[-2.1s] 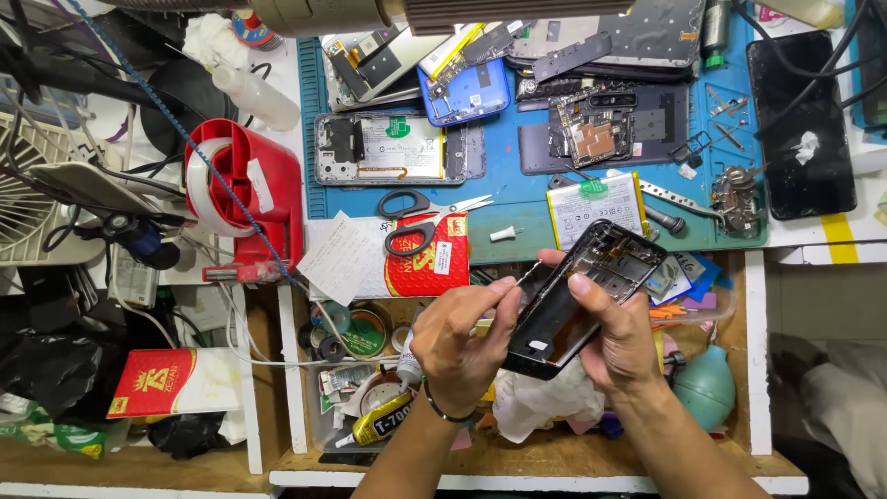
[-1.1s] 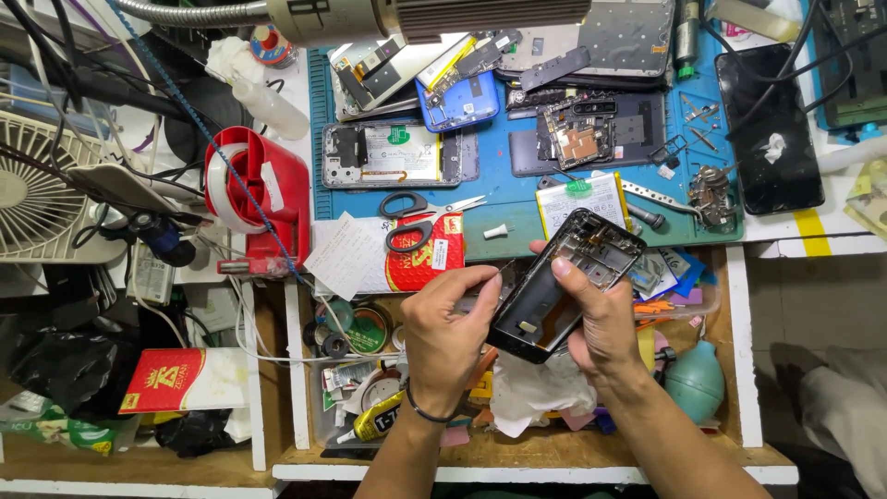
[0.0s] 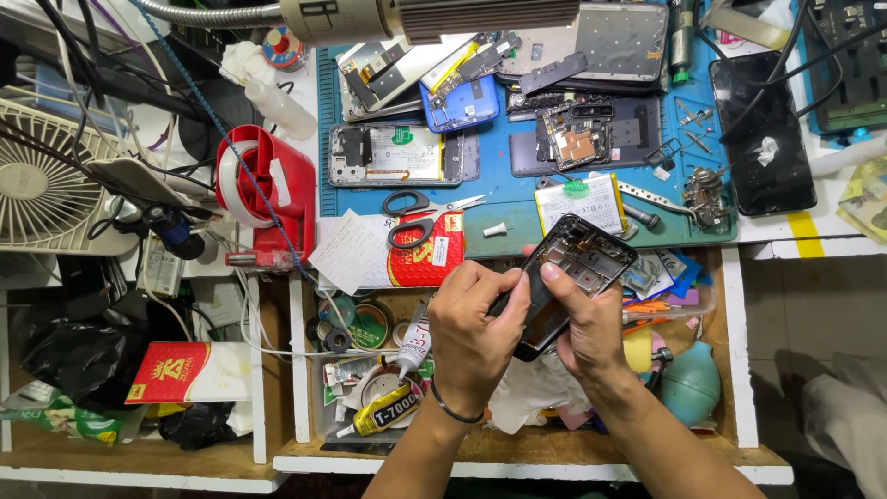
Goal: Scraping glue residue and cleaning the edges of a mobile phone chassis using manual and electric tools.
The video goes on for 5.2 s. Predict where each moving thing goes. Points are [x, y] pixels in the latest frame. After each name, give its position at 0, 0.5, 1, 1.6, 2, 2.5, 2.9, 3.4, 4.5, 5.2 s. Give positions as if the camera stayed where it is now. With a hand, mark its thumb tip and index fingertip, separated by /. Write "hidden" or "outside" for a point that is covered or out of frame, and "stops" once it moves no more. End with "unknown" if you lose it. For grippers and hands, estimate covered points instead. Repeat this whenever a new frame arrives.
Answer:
left hand: [521, 275]/[523, 277] [525, 280]/[524, 275] [529, 283]/[529, 271] [533, 289]/[522, 263] [537, 290]/[547, 261] [536, 293]/[552, 263] [532, 293]/[553, 264] [534, 285]/[528, 254] [529, 270]/[528, 273] [525, 266]/[525, 271]
right hand: [540, 267]/[547, 244] [547, 269]/[541, 253] [553, 269]/[555, 248] [555, 265]/[554, 243] [553, 262]/[554, 239] [543, 267]/[546, 248] [545, 271]/[550, 251] [548, 268]/[554, 246] [555, 263]/[571, 237] [554, 260]/[566, 238]

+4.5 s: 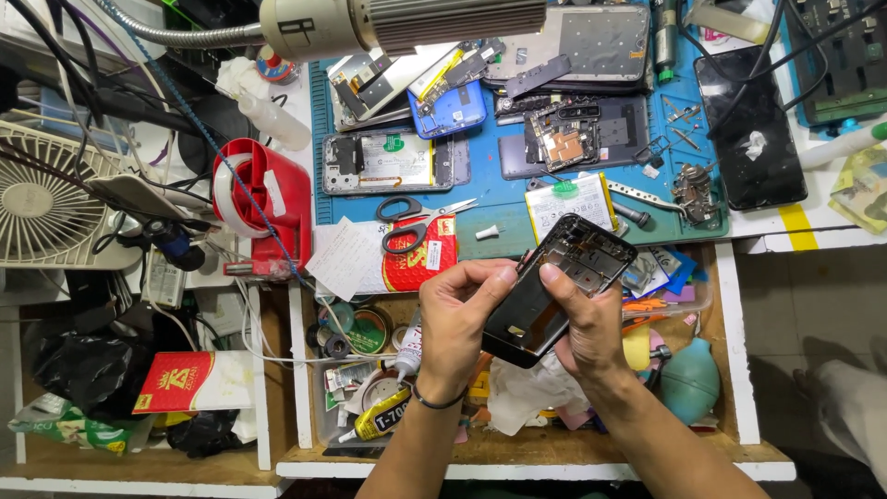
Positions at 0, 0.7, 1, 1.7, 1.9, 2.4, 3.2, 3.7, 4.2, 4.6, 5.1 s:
thin metal pick: hidden [520, 259] [513, 257] hidden hidden hidden [495, 270] [494, 271] [485, 282] stops
left hand: [515, 273]/[515, 276] [511, 269]/[512, 274] [510, 265]/[512, 268] [503, 268]/[499, 275] [493, 264]/[490, 266] [473, 247]/[477, 249] [479, 254]/[484, 255] [482, 261]/[485, 254] [466, 259]/[463, 256] [467, 253]/[463, 260] [477, 255]/[468, 257]
right hand: [541, 265]/[557, 239] [540, 262]/[553, 240] [543, 267]/[551, 243] [539, 270]/[544, 239] [530, 273]/[531, 245] [536, 269]/[534, 242] [542, 262]/[550, 231] stops

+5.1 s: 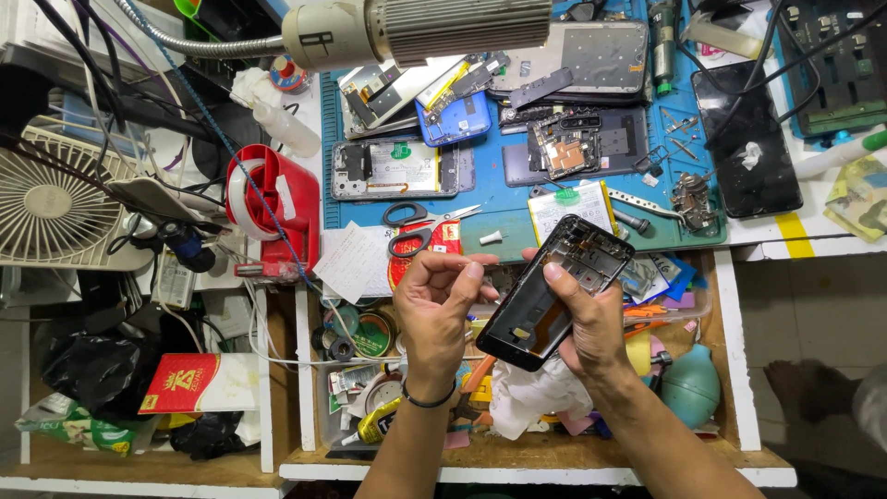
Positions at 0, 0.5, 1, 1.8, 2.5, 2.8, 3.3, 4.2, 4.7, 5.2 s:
black phone chassis: [554, 291] [556, 293] [560, 292] [561, 292] [564, 290] [564, 291] [568, 290] stops
left hand: [480, 263]/[471, 264] [480, 265]/[478, 258] [516, 282]/[499, 260] [518, 278]/[516, 270] [509, 281]/[508, 261] [511, 275]/[485, 239] [521, 280]/[480, 238] [523, 284]/[455, 261] [522, 282]/[520, 271] [525, 281]/[523, 274]

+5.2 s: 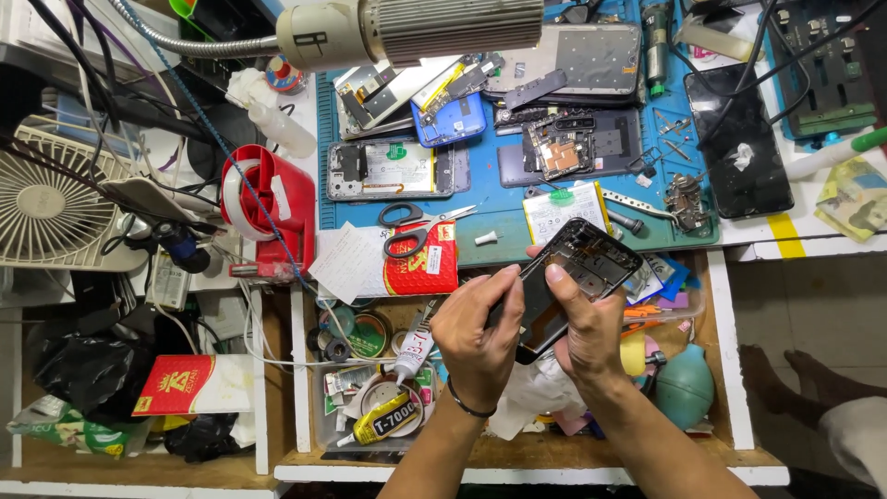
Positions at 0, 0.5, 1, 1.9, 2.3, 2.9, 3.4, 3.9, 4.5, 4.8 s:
black phone chassis: [568, 288] [569, 288] [570, 289] [570, 286] [566, 291] [571, 289] [571, 287] [568, 290] [583, 276] [594, 273]
left hand: [521, 279]/[519, 272] [525, 280]/[521, 275] [529, 279]/[524, 273] [527, 275]/[524, 271] [520, 279]/[514, 275] [524, 269]/[521, 269] [526, 269]/[524, 266] [523, 269]/[519, 267] [459, 253]/[462, 253] [480, 264]/[480, 264]
right hand: [547, 268]/[555, 241] [546, 268]/[556, 240] [548, 266]/[557, 239] [549, 264]/[557, 238] [556, 263]/[531, 258] [557, 268]/[541, 262] [555, 270]/[548, 255] [549, 272]/[538, 259] [584, 255]/[587, 229] [592, 251]/[600, 220]

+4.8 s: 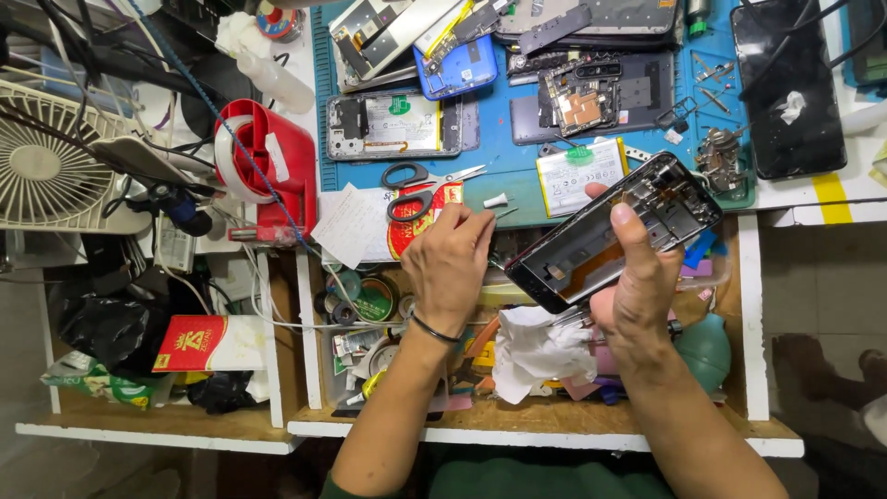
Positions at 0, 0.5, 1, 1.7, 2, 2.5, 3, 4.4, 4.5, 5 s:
black phone chassis: [613, 233] [620, 222] [621, 223] [642, 218] [620, 232] [625, 237] [613, 243] [593, 253] [601, 250] [588, 249]
orange electric rotary tool: hidden hidden hidden hidden hidden hidden hidden [147, 406] [143, 439] [186, 409]
black plastic bag: [111, 328] [111, 328] [111, 328] [111, 328] [111, 328] [111, 328] [111, 328] [84, 342] [30, 388] [45, 395]
crumpled white tissue: [543, 352] [543, 352] [543, 352] [570, 369] [531, 337] [536, 361] stops
left hand: [490, 222]/[490, 222] [404, 252]/[415, 223] [482, 346]/[482, 345] [561, 335]/[562, 344] [585, 368]/[597, 351] [219, 351]/[200, 338] [175, 374]/[179, 365] [132, 399]/[154, 386] [139, 435]/[141, 416] [180, 423]/[197, 383]
right hand: [611, 209]/[622, 174] [625, 204]/[645, 175] [630, 208]/[652, 173] [659, 200]/[646, 179] [653, 205]/[641, 173] [672, 218]/[649, 186] [659, 219]/[640, 187] [623, 218]/[616, 181] [619, 221]/[601, 193] [591, 228]/[607, 198]

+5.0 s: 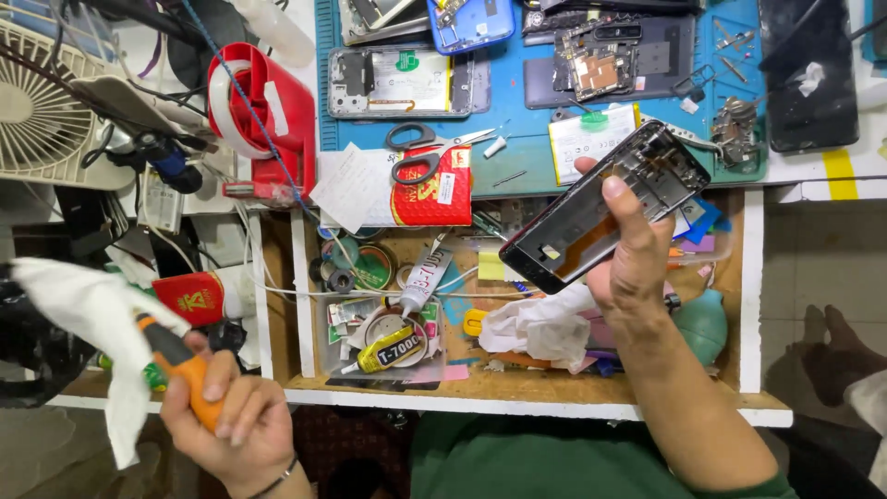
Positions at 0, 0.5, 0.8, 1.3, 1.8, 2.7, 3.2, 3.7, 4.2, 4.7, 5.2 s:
black phone chassis: [606, 207] [598, 205] [598, 208] [598, 208] [600, 203] [609, 203] [606, 205] [604, 202] [612, 202] [606, 205] [586, 218]
orange electric rotary tool: [184, 367] [175, 391] [191, 413] [183, 424] [183, 415] [145, 471] [161, 464] [180, 456] outside [422, 469] [432, 354]
black plastic bag: [31, 347] [20, 364] stops
flat white tissue: [97, 326] [167, 304] [164, 309] [151, 312] [155, 308] [149, 325] [200, 319] [220, 308] stops
left hand: [179, 381]/[195, 341] [154, 373]/[176, 369] [178, 359]/[174, 379] [121, 341]/[155, 336] [107, 333]/[120, 346] [75, 342]/[105, 363] [213, 345]/[211, 335] [240, 392]/[230, 316] [2, 454]/[51, 376] [421, 456]/[444, 460] [457, 413]/[411, 310]
right hand: [611, 182]/[626, 154] [602, 188]/[598, 173] [601, 188]/[612, 161] [603, 187]/[614, 157] [601, 187]/[611, 160] [611, 185]/[615, 164] [608, 188]/[589, 171] [606, 184]/[617, 160] [616, 181]/[637, 148] [605, 181]/[621, 153] [587, 189]/[586, 164]

